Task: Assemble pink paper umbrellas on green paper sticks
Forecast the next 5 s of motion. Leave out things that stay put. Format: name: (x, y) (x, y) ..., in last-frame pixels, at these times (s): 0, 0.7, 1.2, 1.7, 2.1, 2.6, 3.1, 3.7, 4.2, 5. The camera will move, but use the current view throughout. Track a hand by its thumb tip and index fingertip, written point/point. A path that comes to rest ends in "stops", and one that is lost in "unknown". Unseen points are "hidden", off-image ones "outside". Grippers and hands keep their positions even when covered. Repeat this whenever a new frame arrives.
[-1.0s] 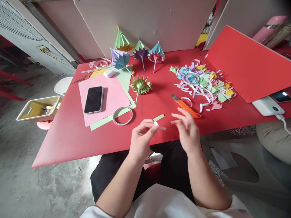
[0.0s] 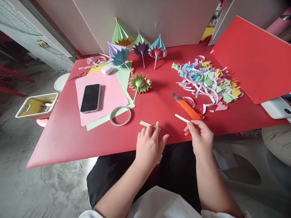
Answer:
white double-sided tape strip: (183, 119) (159, 123) (159, 122) (156, 122) stops
left hand: (162, 134)/(157, 123) (163, 142)/(154, 126) (161, 141)/(156, 127) (161, 144)/(154, 130) (160, 143)/(154, 131) (159, 142)/(153, 132) (160, 143)/(155, 131) (160, 143)/(155, 129) (161, 140)/(156, 125) (160, 139)/(156, 124)
right hand: (189, 122)/(189, 123) (167, 121)/(169, 126) (166, 120)/(168, 126) (162, 120)/(165, 126) (163, 119)/(163, 123) (161, 120)/(163, 126) (162, 120)/(163, 126) (162, 121)/(164, 125) (162, 121)/(165, 127) (166, 122)/(162, 120)

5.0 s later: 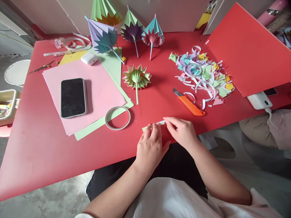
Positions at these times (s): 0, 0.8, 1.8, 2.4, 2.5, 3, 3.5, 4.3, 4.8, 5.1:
green paper strip: (153, 125) (154, 127) (153, 128) (154, 127) (154, 127) (159, 126) (163, 124) (164, 123) (163, 125) (161, 126)
orange utility knife: (189, 104) (185, 98) (161, 135) (160, 135) (161, 135) (171, 143) (171, 132) (171, 131) (185, 130) (184, 110)
left hand: (166, 140)/(161, 125) (155, 140)/(154, 129) (154, 140)/(153, 129) (155, 140)/(153, 128) (155, 140)/(153, 128) (150, 141)/(147, 130) (158, 131)/(161, 126) (166, 135)/(166, 125) (167, 140)/(166, 128) (171, 148)/(164, 131)
right hand: (171, 121)/(166, 119) (187, 103)/(186, 93) (164, 143)/(161, 128) (165, 146)/(161, 130) (166, 147)/(162, 131) (175, 149)/(171, 134) (175, 138)/(171, 124) (175, 140)/(170, 125) (186, 134)/(182, 119) (185, 115)/(183, 103)

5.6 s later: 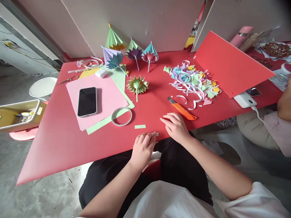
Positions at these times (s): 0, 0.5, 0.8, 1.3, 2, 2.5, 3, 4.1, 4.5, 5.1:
white double-sided tape strip: (156, 134) (150, 123) (146, 114) (136, 92) (137, 98) (140, 99) (160, 88) (157, 97) stops
green paper strip: (155, 134) (138, 111) (139, 93) (133, 90) (133, 95) (136, 96) (137, 92) (153, 80) (149, 85) (148, 82)
left hand: (154, 141)/(157, 134) (138, 106)/(140, 109) (140, 97)/(142, 96) (139, 97)/(143, 102) (137, 103)/(141, 107) (139, 104)/(143, 107) (137, 100)/(141, 103) (125, 86)/(130, 95) (143, 85)/(143, 91) (140, 84)/(140, 89)
right hand: (168, 123)/(161, 119) (149, 98)/(143, 95) (144, 93)/(140, 93) (144, 100)/(137, 98) (147, 102)/(138, 100) (148, 98)/(143, 100) (164, 82)/(163, 86) (156, 81)/(156, 84) (154, 86)/(153, 85) (151, 85)/(149, 82)

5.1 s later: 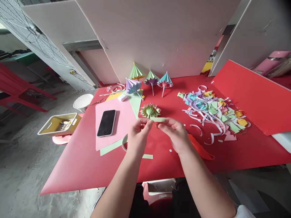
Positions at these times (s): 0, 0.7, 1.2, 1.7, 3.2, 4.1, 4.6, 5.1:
green paper strip: (159, 120) (171, 113) (165, 118) (150, 128) (142, 143) (138, 159) (135, 160) (154, 128)
pink paper umbrella on green stick: (150, 111) (151, 111) (151, 102) (144, 108) (129, 132) (114, 131) (117, 131) (137, 142)
left hand: (151, 121)/(151, 125) (147, 111)/(147, 120) (152, 118)/(153, 117) (142, 120)/(147, 123) (123, 122)/(122, 124) (106, 122)/(102, 125) (106, 123)/(104, 125) (138, 135)/(142, 131)
right hand: (161, 124)/(159, 119) (170, 114)/(170, 116) (165, 120)/(163, 119) (149, 130)/(147, 126) (142, 145)/(141, 145) (137, 159)/(137, 158) (133, 160)/(136, 161) (153, 131)/(156, 128)

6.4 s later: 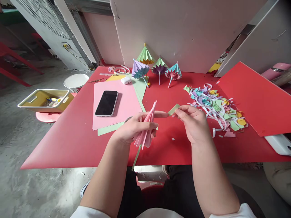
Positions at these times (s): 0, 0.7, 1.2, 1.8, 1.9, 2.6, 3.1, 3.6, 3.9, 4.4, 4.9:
green paper strip: (174, 110) (161, 122) (156, 127) (159, 127) (157, 126) (152, 127) (153, 123) (151, 128) (151, 129) (149, 130) (147, 128)
pink paper umbrella on green stick: (145, 131) (128, 120) (133, 123) (133, 124) (134, 123) (133, 120) (128, 119) (130, 123) stops
left hand: (159, 126)/(167, 115) (124, 99)/(119, 98) (130, 103)/(124, 100) (127, 104)/(122, 101) (128, 104)/(122, 101) (129, 102)/(122, 102) (124, 100)/(118, 99) (124, 103)/(116, 101) (123, 103)/(116, 102) (124, 102)/(117, 104) (122, 103)/(119, 103)
right hand: (176, 109)/(176, 110) (163, 123)/(164, 125) (159, 129)/(157, 133) (162, 131)/(161, 138) (161, 129)/(160, 137) (156, 131)/(152, 133) (155, 124)/(153, 123) (149, 133)/(150, 133) (152, 134)/(148, 133) (151, 135)/(146, 133) (152, 134)/(146, 135)

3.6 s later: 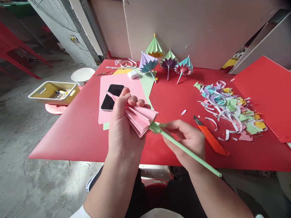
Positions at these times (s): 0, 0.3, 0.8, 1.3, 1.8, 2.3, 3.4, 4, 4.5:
green paper strip: (163, 125) (164, 127) (162, 128) (159, 125) (158, 124) hidden hidden (154, 128) (158, 124)
pink paper umbrella on green stick: (140, 118) (141, 118) (141, 119) (141, 119) (141, 119) (137, 116) (153, 109) (147, 111) (149, 111)
left hand: (134, 95)/(125, 92) (134, 95)/(126, 94) (135, 94)/(127, 96) (132, 95)/(128, 95) (134, 95)/(125, 96) (130, 93)/(122, 91) (147, 87)/(148, 88) (143, 93)/(141, 99) (141, 94)/(141, 99)
right hand: (161, 131)/(161, 130) (164, 132)/(161, 131) (164, 133)/(160, 131) (164, 133)/(159, 133) (163, 132)/(157, 132) (185, 119)/(179, 114) (163, 126)/(160, 125) (165, 131)/(163, 117) (167, 122)/(161, 122)

